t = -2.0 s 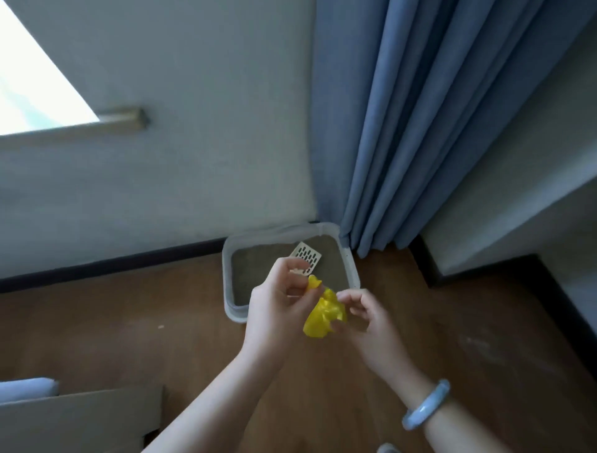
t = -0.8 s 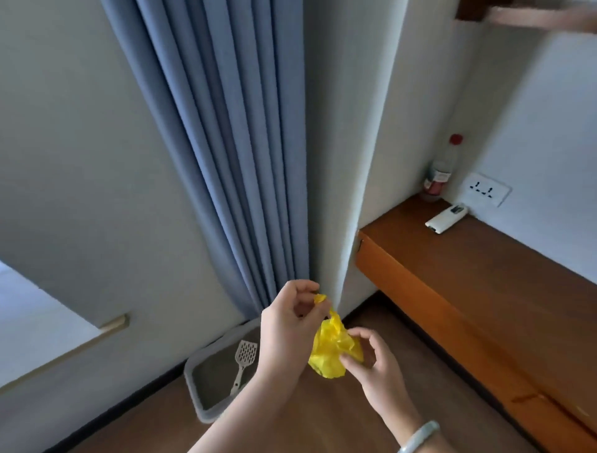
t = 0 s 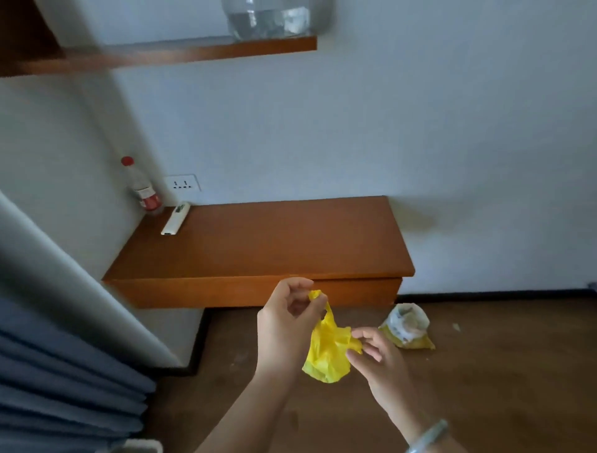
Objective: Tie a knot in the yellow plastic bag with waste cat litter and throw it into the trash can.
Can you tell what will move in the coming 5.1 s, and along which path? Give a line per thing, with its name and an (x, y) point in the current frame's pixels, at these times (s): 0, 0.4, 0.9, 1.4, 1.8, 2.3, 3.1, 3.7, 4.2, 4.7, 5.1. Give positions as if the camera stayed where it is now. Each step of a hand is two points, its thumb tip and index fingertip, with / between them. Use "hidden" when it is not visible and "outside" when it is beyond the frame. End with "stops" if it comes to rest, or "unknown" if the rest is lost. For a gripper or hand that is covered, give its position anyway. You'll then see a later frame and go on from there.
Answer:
yellow plastic bag: (329, 348) (493, 323) outside outside outside outside outside outside outside stops
left hand: (322, 297)/(315, 286) (539, 268)/(533, 256) outside outside outside outside outside outside outside outside outside
right hand: (346, 354)/(345, 338) (545, 338)/(531, 323) outside outside outside outside outside outside outside outside outside

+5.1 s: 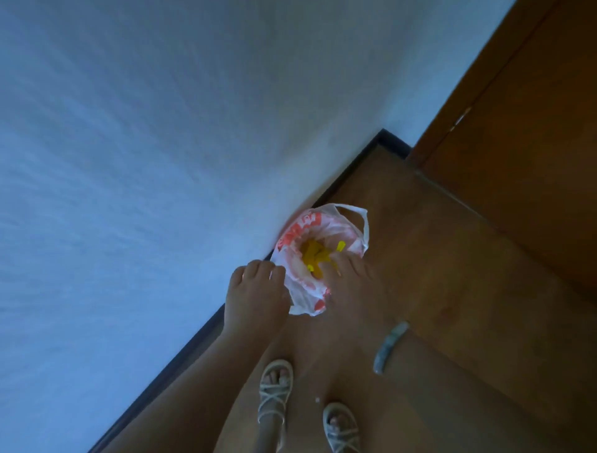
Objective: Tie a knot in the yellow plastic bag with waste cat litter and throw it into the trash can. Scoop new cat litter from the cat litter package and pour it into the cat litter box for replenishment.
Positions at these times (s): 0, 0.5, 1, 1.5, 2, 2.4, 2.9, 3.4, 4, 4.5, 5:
left hand: (279, 303)/(275, 285) (227, 391)/(199, 356) outside outside outside outside outside outside outside outside unknown
right hand: (329, 297)/(324, 268) (262, 365)/(237, 328) outside outside outside outside outside outside outside outside unknown

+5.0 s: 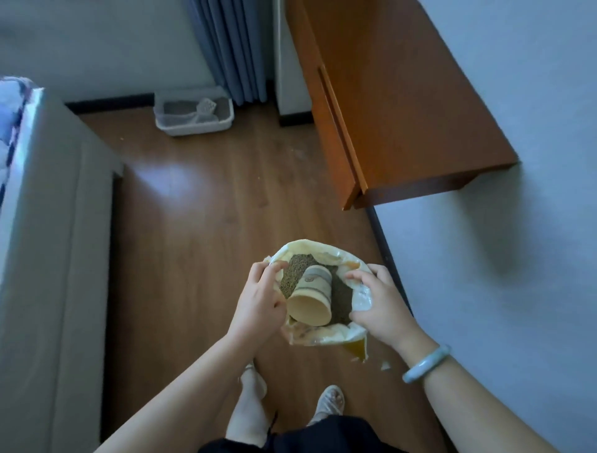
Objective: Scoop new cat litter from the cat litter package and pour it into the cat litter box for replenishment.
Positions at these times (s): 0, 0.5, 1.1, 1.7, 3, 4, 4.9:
white and yellow cat litter package: (319, 294) (190, 195) (135, 66) (120, 29) (186, 126) (194, 130) (192, 130)
paper cup: (312, 296) (178, 198) (124, 66) (114, 28) (184, 126) (191, 128) (193, 126)
left hand: (272, 301)/(284, 263) (137, 203)/(152, 168) (87, 75)/(93, 48) (85, 31)/(92, 15) (174, 131)/(172, 123) (183, 129)/(187, 120) (180, 130)/(190, 118)
right hand: (354, 315)/(342, 277) (229, 205)/(210, 175) (168, 67)/(146, 45) (151, 32)/(137, 20) (201, 126)/(194, 120) (206, 127)/(196, 125) (195, 132)/(193, 125)

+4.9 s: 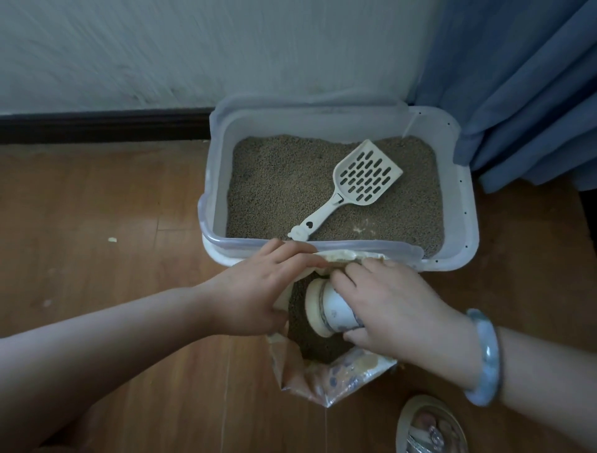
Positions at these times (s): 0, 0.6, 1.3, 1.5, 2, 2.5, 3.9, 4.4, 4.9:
white and yellow cat litter package: (330, 332) (341, 328) (341, 331) (340, 332) (341, 332) (337, 337) (344, 327) stops
paper cup: (334, 306) (317, 317) (313, 323) (318, 319) (340, 316) (359, 291) (400, 211) (415, 202) (389, 216)
left hand: (280, 314)/(325, 258) (281, 315)/(335, 265) (293, 322)/(330, 261) (285, 317)/(329, 259) (294, 321)/(335, 262) (296, 308)/(332, 256) stops
right hand: (337, 334)/(328, 281) (316, 335)/(305, 284) (319, 327)/(303, 295) (320, 332)/(312, 287) (339, 346)/(339, 281) (356, 330)/(369, 257) (428, 217)/(391, 190) (429, 214)/(406, 168) (388, 256)/(393, 183)

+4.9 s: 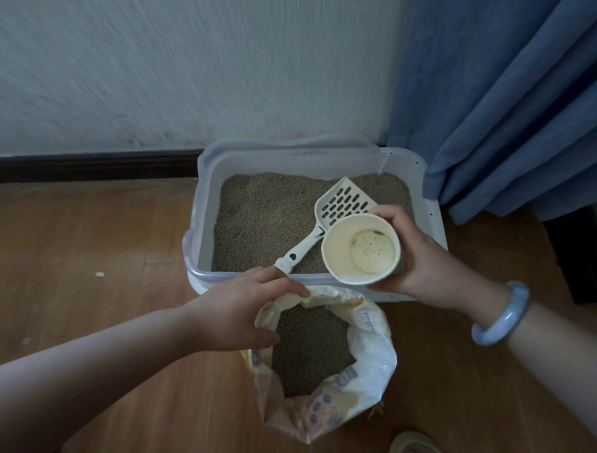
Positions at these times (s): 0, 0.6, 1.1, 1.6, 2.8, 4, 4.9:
paper cup: (363, 248) (323, 349) (315, 352) (313, 353) (313, 353) (313, 353) (303, 357)
white slotted litter scoop: (332, 213) (332, 213) (332, 213) (333, 216) (402, 211) (529, 323) (528, 328)
left hand: (276, 338)/(310, 291) (273, 339)/(309, 290) (274, 339)/(308, 290) (281, 338)/(307, 292) (288, 332)/(314, 292) (290, 336)/(306, 300) (275, 341)/(306, 292)
right hand: (360, 287)/(361, 219) (326, 371)/(324, 308) (313, 339)/(297, 314) (295, 262)/(278, 245) (352, 237)/(328, 223) (463, 297)/(464, 276) (301, 353)/(294, 322)

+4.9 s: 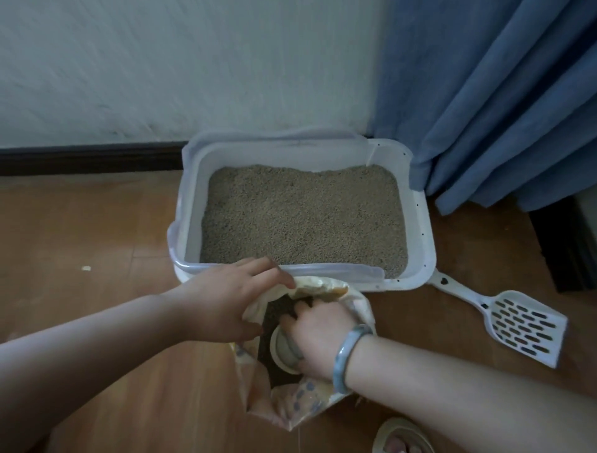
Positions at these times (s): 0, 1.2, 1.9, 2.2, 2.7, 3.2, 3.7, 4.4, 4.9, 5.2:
white and yellow cat litter package: (298, 353) (300, 351) (300, 356) (303, 355) (303, 339) (302, 341) (301, 338) (302, 333) (299, 327) (297, 322)
paper cup: (290, 346) (291, 349) (305, 325) (316, 269) (294, 234) (308, 237) (294, 225) (271, 227) (258, 200) (234, 221)
left hand: (260, 331)/(292, 282) (261, 319)/(296, 281) (275, 284)/(299, 281) (276, 301)/(282, 289) (264, 318)/(291, 281) (260, 316)/(289, 279) stops
right hand: (288, 343)/(281, 312) (305, 361)/(280, 317) (320, 360)/(295, 290) (328, 317)/(304, 245) (313, 237)/(282, 211) (317, 223)/(294, 210) (308, 231)/(285, 200) (272, 238)/(258, 200) (260, 210)/(259, 168) (233, 232)/(212, 194)

